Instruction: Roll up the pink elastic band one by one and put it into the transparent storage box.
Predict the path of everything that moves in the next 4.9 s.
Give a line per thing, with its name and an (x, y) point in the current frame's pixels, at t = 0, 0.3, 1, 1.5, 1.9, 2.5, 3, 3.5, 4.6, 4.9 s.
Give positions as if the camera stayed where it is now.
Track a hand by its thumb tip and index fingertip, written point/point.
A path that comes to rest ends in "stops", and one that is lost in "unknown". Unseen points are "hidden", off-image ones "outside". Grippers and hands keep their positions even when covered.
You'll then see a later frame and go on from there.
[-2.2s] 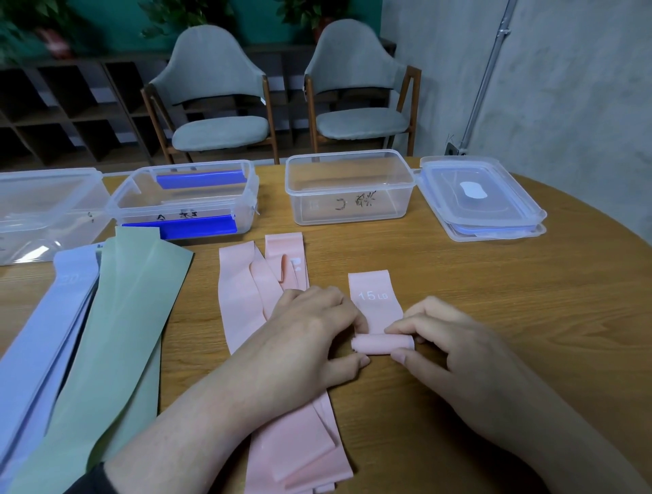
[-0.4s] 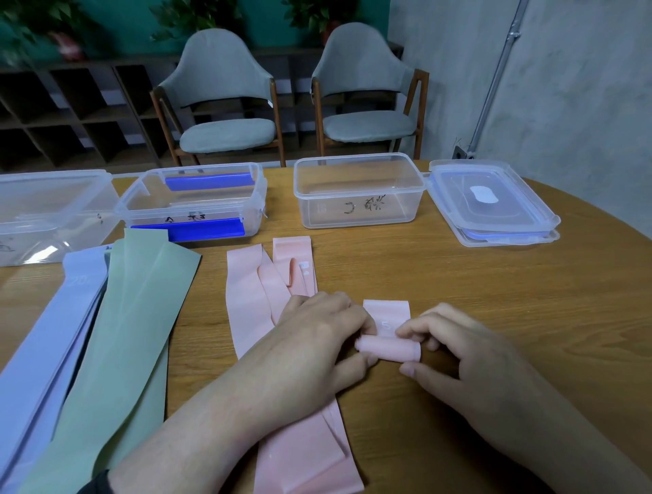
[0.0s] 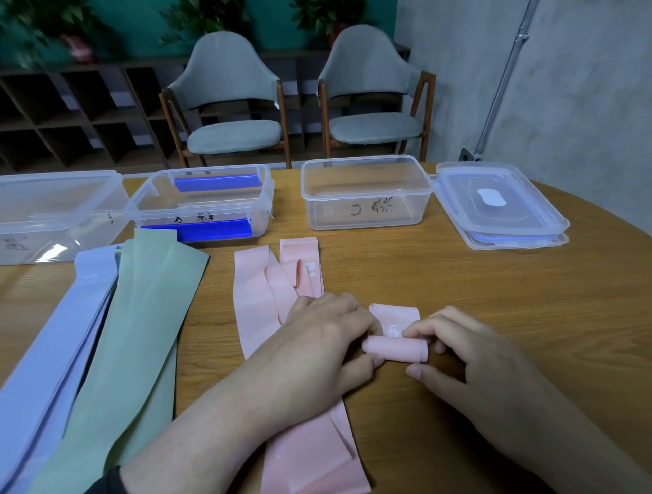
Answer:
pink elastic band: (395, 344) (395, 344) (396, 342) (395, 327) (391, 322) (401, 324) (389, 297) (337, 159) (317, 221) (317, 223)
left hand: (386, 354)/(388, 337) (386, 355)/(387, 338) (389, 345)/(391, 332) (387, 343)/(393, 312) (382, 315)/(393, 282) (392, 341)/(408, 312) (378, 284)/(376, 252) (289, 230)/(289, 197) (307, 233)/(299, 201) (301, 233)/(297, 196)
right hand: (407, 369)/(399, 343) (406, 367)/(394, 337) (409, 348)/(393, 330) (402, 339)/(385, 308) (394, 336)/(388, 323) (395, 344)/(391, 328) (396, 300)/(378, 289) (340, 165)/(340, 162) (307, 223)/(322, 219) (309, 216)/(323, 214)

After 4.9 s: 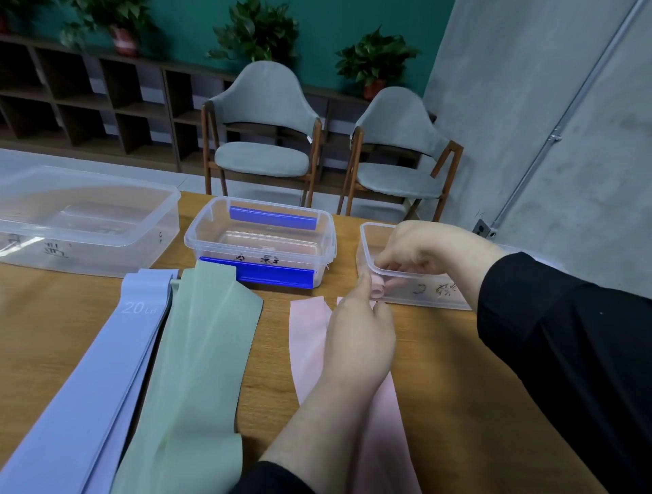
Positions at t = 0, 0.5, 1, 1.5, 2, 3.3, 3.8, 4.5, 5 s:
pink elastic band: (378, 407) (378, 407) (378, 407) (366, 459) outside outside outside outside outside
left hand: (375, 300)/(372, 259) (377, 272)/(377, 249) (298, 276)/(321, 266) (306, 309)/(315, 299) (383, 296)/(405, 267) (452, 423)/(446, 402) outside outside outside
right hand: (376, 279)/(385, 277) (392, 202)/(400, 231) (350, 366)/(346, 335) (353, 366)/(344, 341) (379, 371)/(387, 314) (506, 450)/(486, 401) outside outside outside

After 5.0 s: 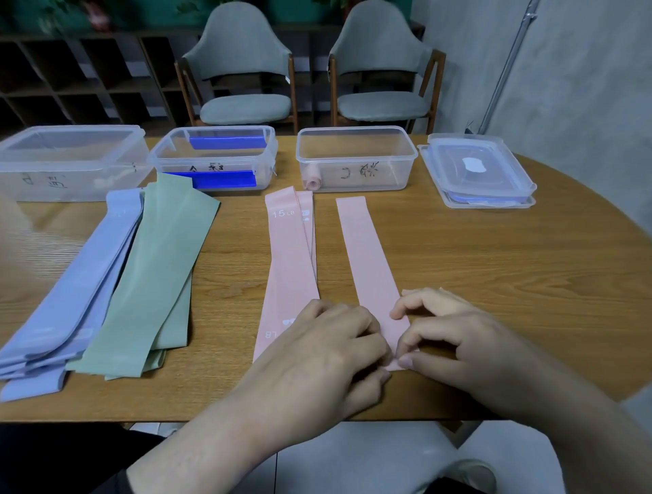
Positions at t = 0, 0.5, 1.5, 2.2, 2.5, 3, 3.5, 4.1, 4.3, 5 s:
left hand: (385, 368)/(378, 363) (387, 352)/(373, 358) (384, 350)/(375, 341) (380, 340)/(369, 337) (378, 343)/(373, 333) (374, 321)/(370, 329) (374, 331)/(369, 330) (376, 333)/(373, 322) (375, 325)/(367, 326) (377, 325)/(372, 323)
right hand: (401, 360)/(403, 368) (404, 361)/(402, 361) (405, 349)/(395, 349) (403, 345)/(394, 337) (401, 332)/(390, 334) (401, 335)/(392, 332) (397, 329)/(386, 333) (399, 328)/(386, 325) (398, 329)/(385, 330) (395, 326)/(379, 328)

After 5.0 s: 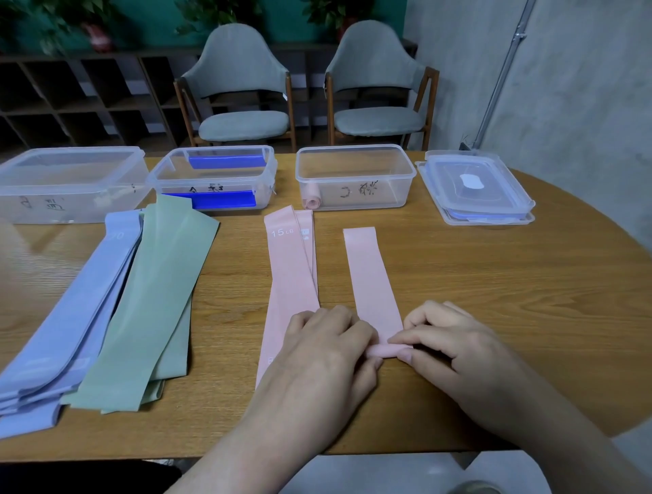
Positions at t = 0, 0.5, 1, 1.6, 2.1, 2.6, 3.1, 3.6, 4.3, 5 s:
pink elastic band: (375, 301) (375, 305) (375, 307) (377, 311) (379, 315) (380, 319) (380, 322) (381, 326) (382, 331) (383, 333)
right hand: (400, 353)/(383, 354) (404, 353)/(385, 347) (403, 351)/(389, 344) stops

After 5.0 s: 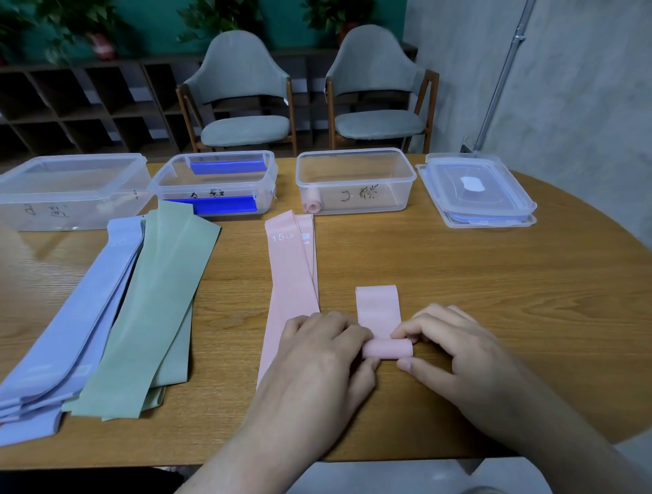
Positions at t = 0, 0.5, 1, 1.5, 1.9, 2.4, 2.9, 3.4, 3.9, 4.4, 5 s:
pink elastic band: (384, 338) (385, 340) (387, 342) (386, 344) (387, 345) (385, 338) (387, 325) (394, 313) (399, 311) (379, 217) (325, 179)
left hand: (376, 355)/(375, 344) (376, 356)/(374, 340) (378, 355)/(374, 338) (373, 355)/(373, 342) (371, 352)/(373, 345) (369, 337)/(378, 328) (385, 321)/(375, 313) (384, 314)/(391, 287) (392, 313)/(402, 281) (300, 168)/(316, 169) (292, 197)/(295, 183)
right hand: (400, 364)/(391, 348) (400, 363)/(393, 348) (401, 361)/(393, 347) (402, 360)/(393, 346) (403, 357)/(390, 344) (395, 338)/(390, 339) (391, 313)/(384, 319) (390, 323)/(381, 306) (396, 323)/(388, 304) (383, 226)/(380, 208) (332, 184)/(341, 178)

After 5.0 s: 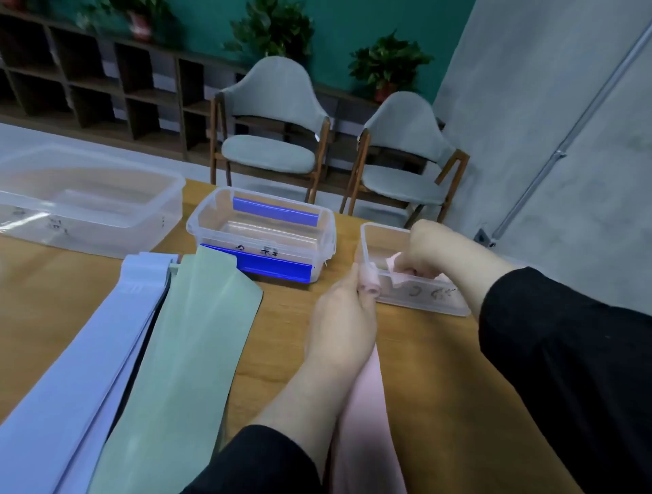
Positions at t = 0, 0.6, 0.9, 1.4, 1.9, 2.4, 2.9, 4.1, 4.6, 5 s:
pink elastic band: (399, 267) (388, 284) stops
pink elastic band: (365, 402) (365, 402) (365, 402) (365, 402) (365, 402) (360, 430) (506, 453) (497, 487) (495, 479) (494, 478)
left hand: (363, 282)/(364, 263) (370, 290)/(377, 277) (371, 285)/(373, 266) (363, 281)/(369, 269) (300, 248)/(326, 251) (324, 298)/(328, 279) (504, 236)/(525, 234) outside outside outside
right hand: (398, 269)/(413, 267) (385, 274)/(401, 276) (387, 282)/(400, 283) (392, 276)/(404, 280) (367, 324)/(359, 308) (354, 340)/(353, 326) (444, 389)/(435, 391) outside outside outside

